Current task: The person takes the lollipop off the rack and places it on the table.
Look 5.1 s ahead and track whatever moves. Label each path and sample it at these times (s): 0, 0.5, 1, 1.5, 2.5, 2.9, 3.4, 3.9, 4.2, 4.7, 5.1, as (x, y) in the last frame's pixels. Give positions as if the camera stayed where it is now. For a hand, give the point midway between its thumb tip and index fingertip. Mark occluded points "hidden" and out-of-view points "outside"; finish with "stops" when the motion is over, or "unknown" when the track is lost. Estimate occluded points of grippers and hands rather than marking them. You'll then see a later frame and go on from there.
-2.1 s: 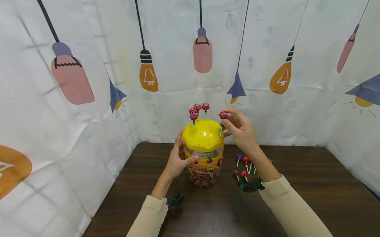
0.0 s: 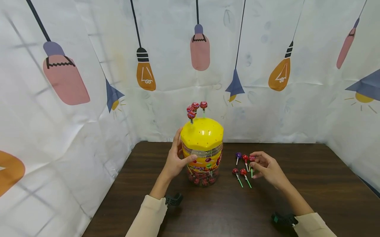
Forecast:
red lollipop with green stick: (252, 160) (253, 167) (252, 170) (251, 172) stops
red lollipop with green stick: (204, 105) (204, 105) (204, 105) (204, 105) (204, 105) (204, 105) (204, 105) (204, 105) (204, 105) (206, 101) (211, 103)
right hand: (246, 161) (247, 168) (247, 171) (246, 174) (243, 159) (228, 134) (207, 107) (199, 104) (197, 104) (199, 101) (203, 101)

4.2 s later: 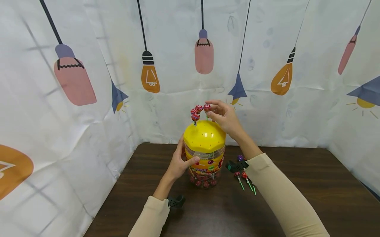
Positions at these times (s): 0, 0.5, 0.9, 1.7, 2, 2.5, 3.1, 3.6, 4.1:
red lollipop with green stick: (207, 108) (209, 104) (214, 105) (226, 112) (232, 116) (241, 128) (249, 144) (254, 154) (257, 159)
right hand: (201, 107) (203, 104) (207, 104) (219, 111) (225, 115) (235, 128) (243, 144) (249, 155) (252, 160)

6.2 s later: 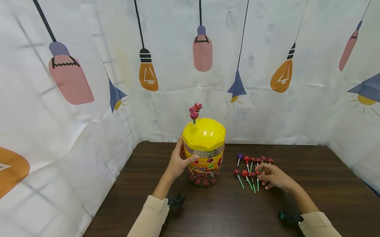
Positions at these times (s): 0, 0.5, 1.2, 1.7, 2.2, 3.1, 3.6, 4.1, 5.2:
red lollipop with yellow stick: (198, 106) (198, 106) (198, 106) (198, 106) (198, 106) (197, 106) (198, 103) (203, 100) (221, 108)
right hand: (252, 175) (252, 176) (248, 163) (227, 136) (204, 109) (191, 106) (191, 103) (196, 99) (214, 107)

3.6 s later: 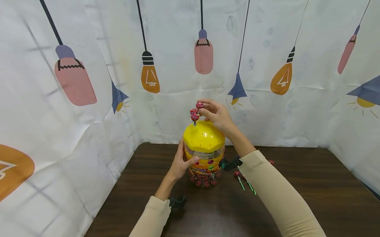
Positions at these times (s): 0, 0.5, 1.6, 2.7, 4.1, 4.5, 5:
red lollipop with yellow stick: (200, 105) (204, 102) (222, 110) (248, 135) (265, 164) (266, 169) (263, 174)
right hand: (192, 105) (197, 101) (215, 109) (242, 136) (259, 166) (261, 172) (258, 176)

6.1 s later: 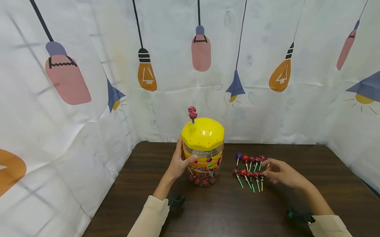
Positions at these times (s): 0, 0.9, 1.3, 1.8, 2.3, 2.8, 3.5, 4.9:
pink lollipop with yellow stick: (193, 116) (193, 116) (193, 116) (192, 115) (192, 116) (195, 112) (203, 110) (243, 129)
right hand: (258, 171) (217, 127) (194, 113) (184, 116) (185, 116) (187, 112) (195, 111) (236, 130)

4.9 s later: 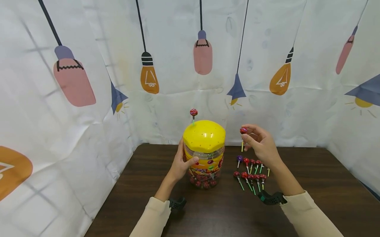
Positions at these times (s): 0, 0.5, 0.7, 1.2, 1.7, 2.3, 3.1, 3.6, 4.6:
pink lollipop with yellow stick: (243, 132) (254, 143) (257, 148) (268, 159) (272, 165) (270, 175) (269, 177) stops
right hand: (237, 132) (248, 144) (252, 149) (262, 161) (268, 168) (264, 178) (265, 180) (267, 178) (233, 142)

